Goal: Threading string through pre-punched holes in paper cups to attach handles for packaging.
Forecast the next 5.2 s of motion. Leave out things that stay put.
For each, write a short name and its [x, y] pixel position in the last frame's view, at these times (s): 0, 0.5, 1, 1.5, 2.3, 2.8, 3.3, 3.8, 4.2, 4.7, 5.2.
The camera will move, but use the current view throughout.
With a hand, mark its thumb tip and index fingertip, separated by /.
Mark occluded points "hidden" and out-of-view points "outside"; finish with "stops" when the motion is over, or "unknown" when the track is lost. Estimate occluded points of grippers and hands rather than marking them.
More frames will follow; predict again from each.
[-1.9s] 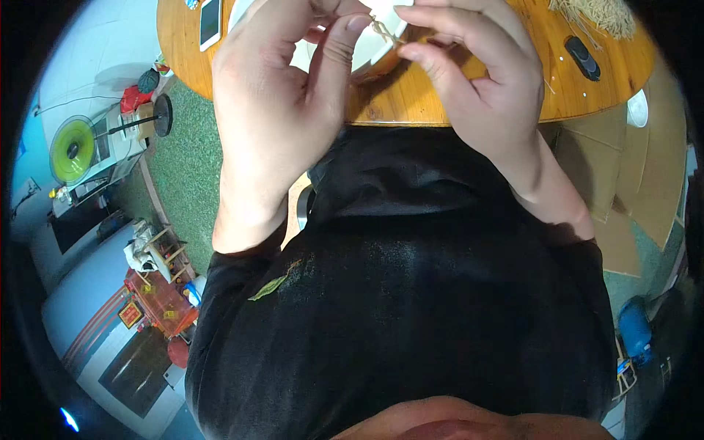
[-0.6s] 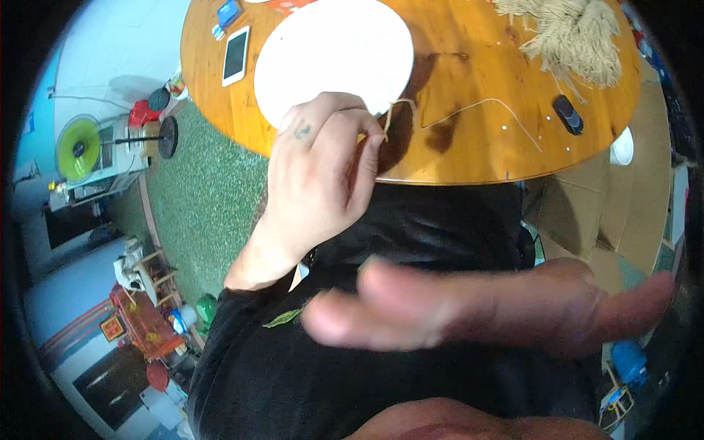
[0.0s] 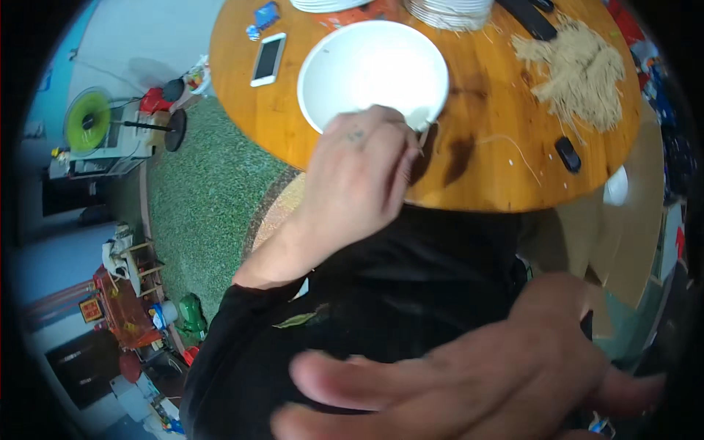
orange paper cup with white interior: [374, 77] [385, 82] [399, 91] [406, 83] [449, 99] [428, 147] [437, 171] [432, 178] [426, 184] [429, 186] [434, 184]
piece of beige string: [437, 134] [431, 125] [435, 126] [428, 143] [448, 112] [443, 129] [476, 136] [493, 134] [497, 145] stops
left hand: [405, 151]/[407, 145] [401, 136]/[398, 133] [393, 148]/[391, 144] [417, 135]/[420, 132] [420, 121]/[421, 112] [430, 120]/[446, 109] [478, 114]/[515, 105] [462, 158]/[489, 102] [460, 165]/[484, 120] [463, 160]/[481, 123] [457, 156]/[473, 127]
right hand: [484, 387]/[465, 345] [428, 145]/[442, 126] [464, 112]/[464, 107] [469, 81]/[470, 65] [447, 154]/[439, 148] [457, 126]/[447, 122] [476, 146]/[455, 138] [499, 140]/[477, 137] [501, 156]/[485, 150] [490, 166]/[483, 157] [497, 160]/[495, 153]

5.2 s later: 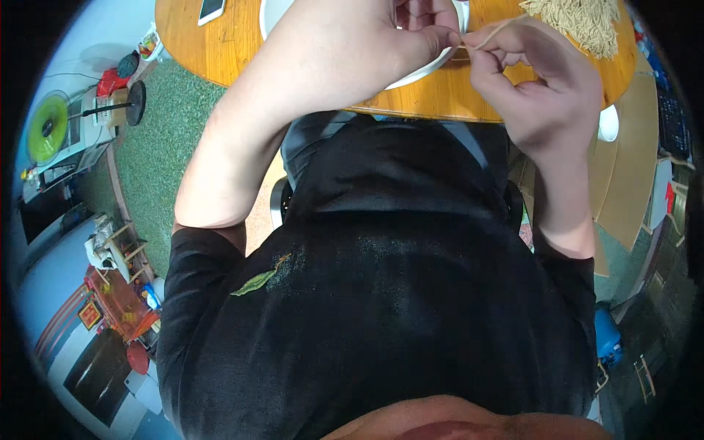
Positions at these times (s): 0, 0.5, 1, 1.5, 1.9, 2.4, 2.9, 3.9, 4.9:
orange paper cup with white interior: [412, 75] [287, 18] [289, 23] [279, 22] [279, 23] [280, 17] [281, 12] [276, 16] [271, 21]
piece of beige string: [489, 35] [506, 86] [503, 103] [500, 62] [496, 47] [477, 33] [475, 30] [466, 36] [472, 41]
left hand: [439, 42]/[456, 7] [459, 55]/[462, 30] [454, 58]/[464, 47] [441, 58]/[436, 42] [439, 54]/[441, 45] [432, 43]/[434, 40] [441, 46]/[443, 42] [442, 58]/[437, 51] [439, 39]/[439, 40]
right hand: [487, 53]/[484, 44] [459, 63]/[468, 58] [456, 74]/[464, 72] [471, 61]/[483, 46] [489, 57]/[489, 35] [480, 52]/[478, 27] [483, 51]/[475, 32] [484, 52]/[453, 32] [468, 58]/[461, 45]

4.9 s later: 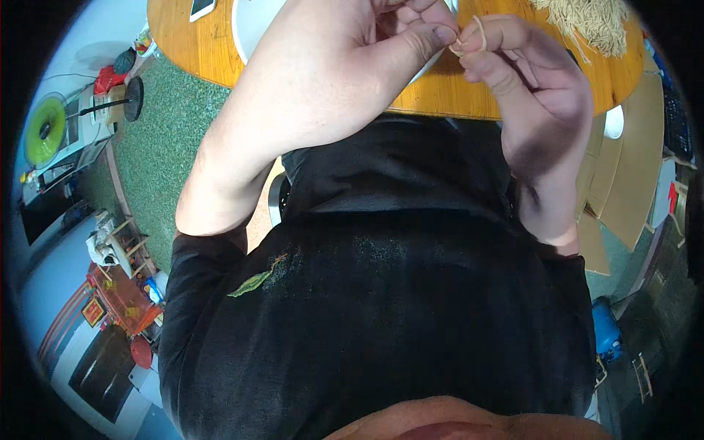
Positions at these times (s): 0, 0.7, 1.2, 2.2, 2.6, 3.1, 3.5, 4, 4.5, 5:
orange paper cup with white interior: [256, 20] [268, 27] [282, 30] [381, 99] [290, 11] outside outside outside [330, 7] outside
piece of beige string: [480, 38] [491, 55] [495, 90] [485, 71] [458, 75] [479, 45] [472, 39] [432, 45] [383, 95] [421, 72]
left hand: [443, 35]/[443, 36] [457, 54]/[455, 49] [453, 80]/[453, 64] [434, 42]/[439, 42] [406, 30]/[400, 28] [441, 84]/[461, 43] [395, 55]/[417, 17] [407, 66]/[385, 25] [306, 98]/[252, 48] [252, 50]/[224, 38]
right hand: [474, 56]/[467, 42] [471, 48]/[484, 46] [469, 68]/[484, 84] [459, 78]/[493, 80] [475, 90]/[491, 89] [452, 67]/[481, 62] [420, 77]/[482, 27] [410, 68]/[435, 41] [481, 170]/[477, 171] [611, 254]/[598, 256]

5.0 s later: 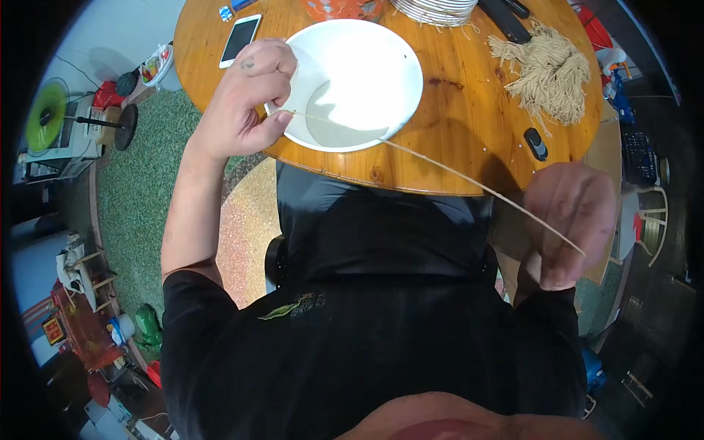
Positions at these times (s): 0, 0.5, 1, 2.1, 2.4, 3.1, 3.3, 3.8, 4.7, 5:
orange paper cup with white interior: [347, 86] [354, 61] [411, 43] [396, 58] [396, 58] [422, 95] [422, 95] [417, 104] [410, 103] [411, 100]
piece of beige string: [440, 167] [417, 119] [465, 91] [472, 88] [454, 104] [440, 107] [439, 106] [435, 112] [435, 103] [434, 100]
left hand: [294, 120]/[269, 100] [269, 74]/[273, 56] [400, 115]/[419, 85] [428, 129]/[432, 116] [415, 140]/[420, 128] [410, 73]/[425, 66] [414, 75]/[428, 71] [415, 88]/[428, 82] [411, 88]/[425, 84] [413, 93]/[422, 92]
right hand: [567, 270]/[558, 274] [531, 150]/[516, 156] [492, 129]/[472, 115] [454, 119]/[439, 98] [452, 148]/[483, 120] [450, 118]/[459, 115] [445, 116]/[457, 116] [442, 119]/[456, 119] [438, 111]/[450, 113] [439, 109]/[451, 111]

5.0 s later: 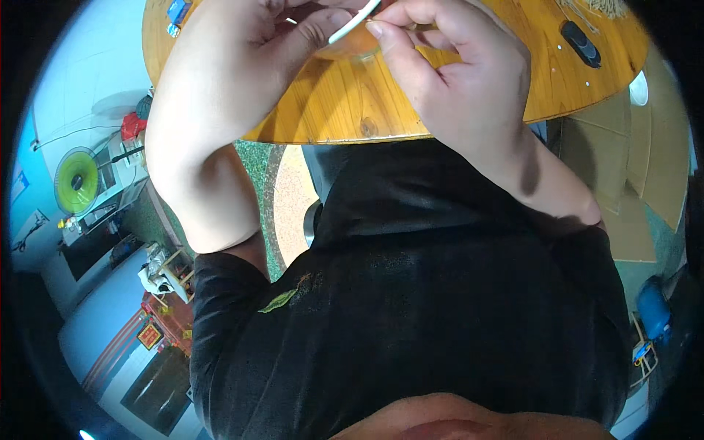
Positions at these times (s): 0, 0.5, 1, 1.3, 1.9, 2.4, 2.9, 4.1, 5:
orange paper cup with white interior: [348, 31] [344, 34] [351, 31] [355, 30] [357, 29] outside [358, 16] [358, 39] [347, 39]
piece of beige string: [370, 19] outside outside outside [374, 3] [368, 0] outside [365, 13] [364, 24]
left hand: [341, 23]/[357, 14] [340, 29]/[363, 13] [335, 28]/[354, 12] [348, 27]/[358, 17] [341, 5]/[335, 5] [377, 6]/outside [361, 25]/outside [332, 11]/[331, 17] [341, 12]/[342, 19]
right hand: [387, 27]/[401, 23] [382, 30]/[384, 21] [383, 31]/[387, 23] [384, 39]/[388, 33] [386, 26]/[416, 3] [399, 15]/[442, 6] [421, 12]/[451, 3] [382, 25]/[401, 11] [398, 27]/[411, 24]

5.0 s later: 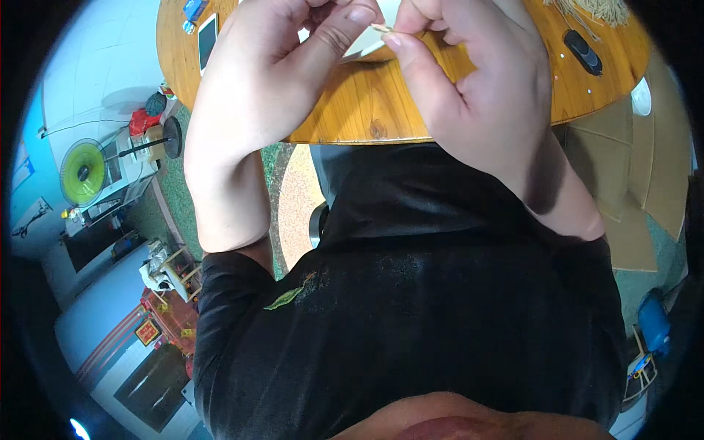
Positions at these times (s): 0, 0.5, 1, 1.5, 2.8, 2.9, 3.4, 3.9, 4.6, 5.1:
orange paper cup with white interior: [365, 42] [370, 24] [375, 18] [387, 5] [383, 65] [395, 62] [393, 59] [416, 87] [413, 101] [412, 107]
piece of beige string: [382, 29] [389, 40] [379, 27] [415, 71] outside outside [499, 36] [479, 40] [489, 56] [475, 67]
left hand: [361, 17]/[361, 23] [345, 6]/[346, 5] [359, 1]/[348, 8] [366, 6]/[356, 10] outside [411, 1]/outside [441, 68]/[448, 32] [438, 47]/[451, 20] [447, 52]/[451, 27] [432, 52]/[442, 23]
right hand: [413, 32]/[425, 30] [414, 84]/[422, 80] [421, 44]/[424, 38] [403, 53]/[397, 49] [452, 31]/[433, 37] [460, 27]/[437, 28] [490, 75]/[480, 52] [483, 62]/[483, 48] [477, 76]/[482, 71] [484, 72]/[493, 66]

